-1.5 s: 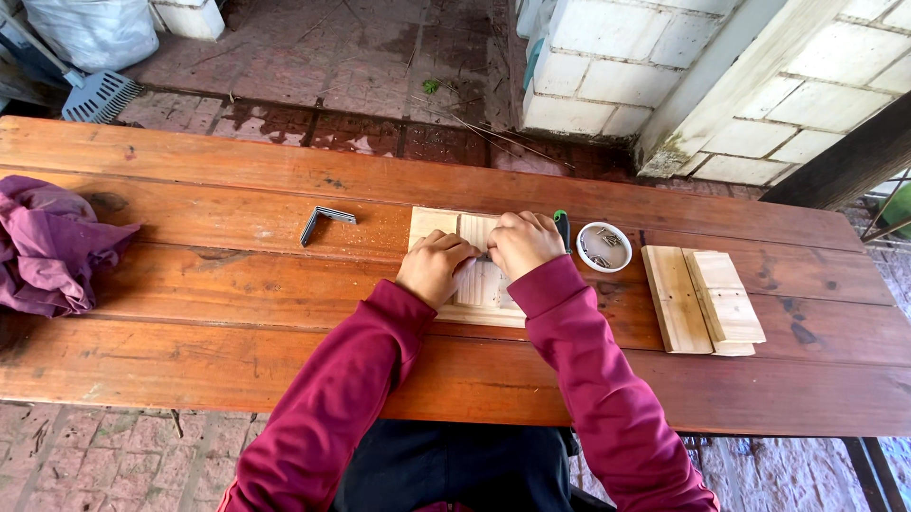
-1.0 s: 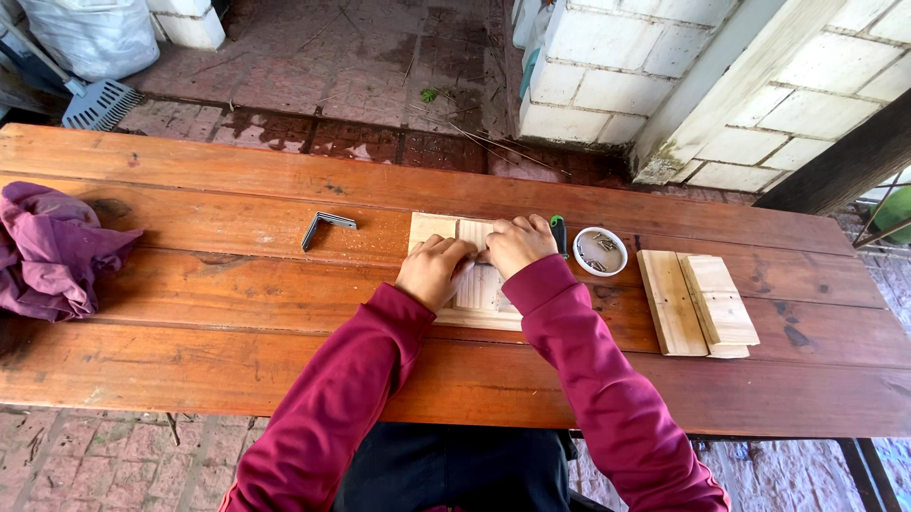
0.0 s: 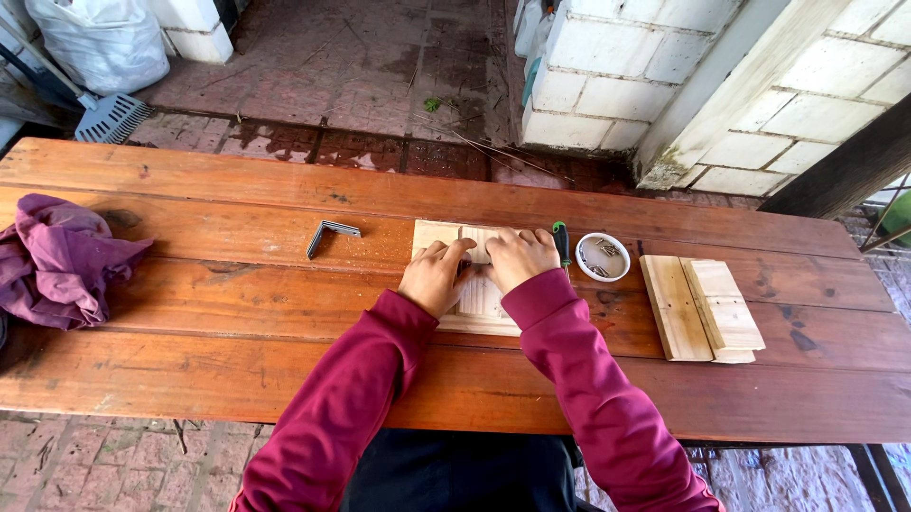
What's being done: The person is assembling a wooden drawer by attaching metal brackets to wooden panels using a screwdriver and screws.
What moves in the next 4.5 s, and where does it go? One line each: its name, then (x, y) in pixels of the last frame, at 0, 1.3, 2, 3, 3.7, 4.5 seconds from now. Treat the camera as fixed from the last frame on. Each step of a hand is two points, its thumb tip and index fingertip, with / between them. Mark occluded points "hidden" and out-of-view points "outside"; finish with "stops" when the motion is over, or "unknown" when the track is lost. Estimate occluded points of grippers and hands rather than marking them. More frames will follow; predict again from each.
green and black screwdriver: (564, 250) hidden (572, 199) (501, 210) (500, 207) (495, 203)
right hand: (489, 264)/(497, 258) (528, 233)/(533, 232) (558, 182)/(570, 162) (515, 187)/(519, 142) (488, 147)/(536, 176) (490, 177)/(499, 166)

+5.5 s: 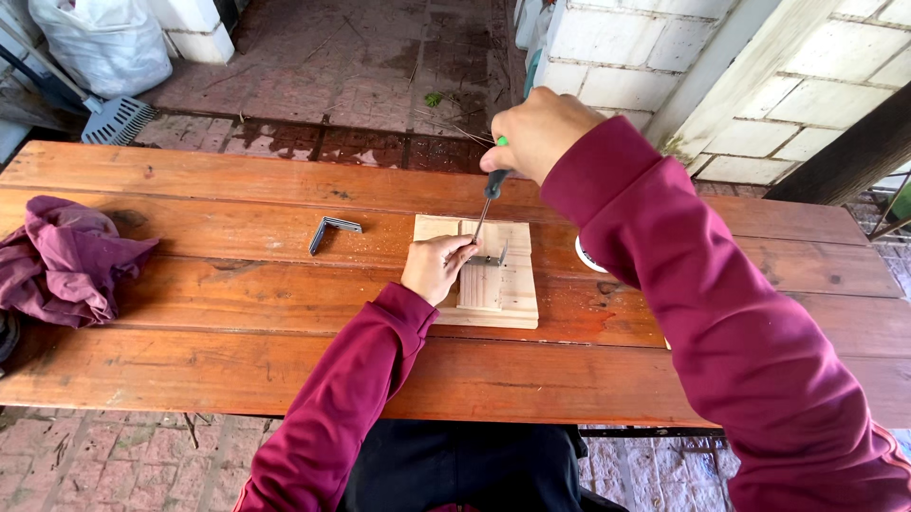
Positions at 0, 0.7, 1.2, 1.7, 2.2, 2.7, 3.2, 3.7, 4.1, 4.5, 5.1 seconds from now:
left hand: (476, 248)/(477, 240) (476, 251)/(477, 244) (477, 251)/(474, 245) (475, 252)/(476, 244) (470, 254)/(479, 246) (468, 263)/(472, 245) stops
right hand: (484, 165)/(517, 159) (482, 199)/(490, 180) (475, 201)/(492, 180) (487, 201)/(506, 191) (482, 212)/(513, 192) (486, 112)/(489, 138) (472, 117)/(480, 162) (491, 99)/(477, 142) (539, 114)/(515, 166) (480, 114)/(481, 164) (507, 140)/(504, 171)

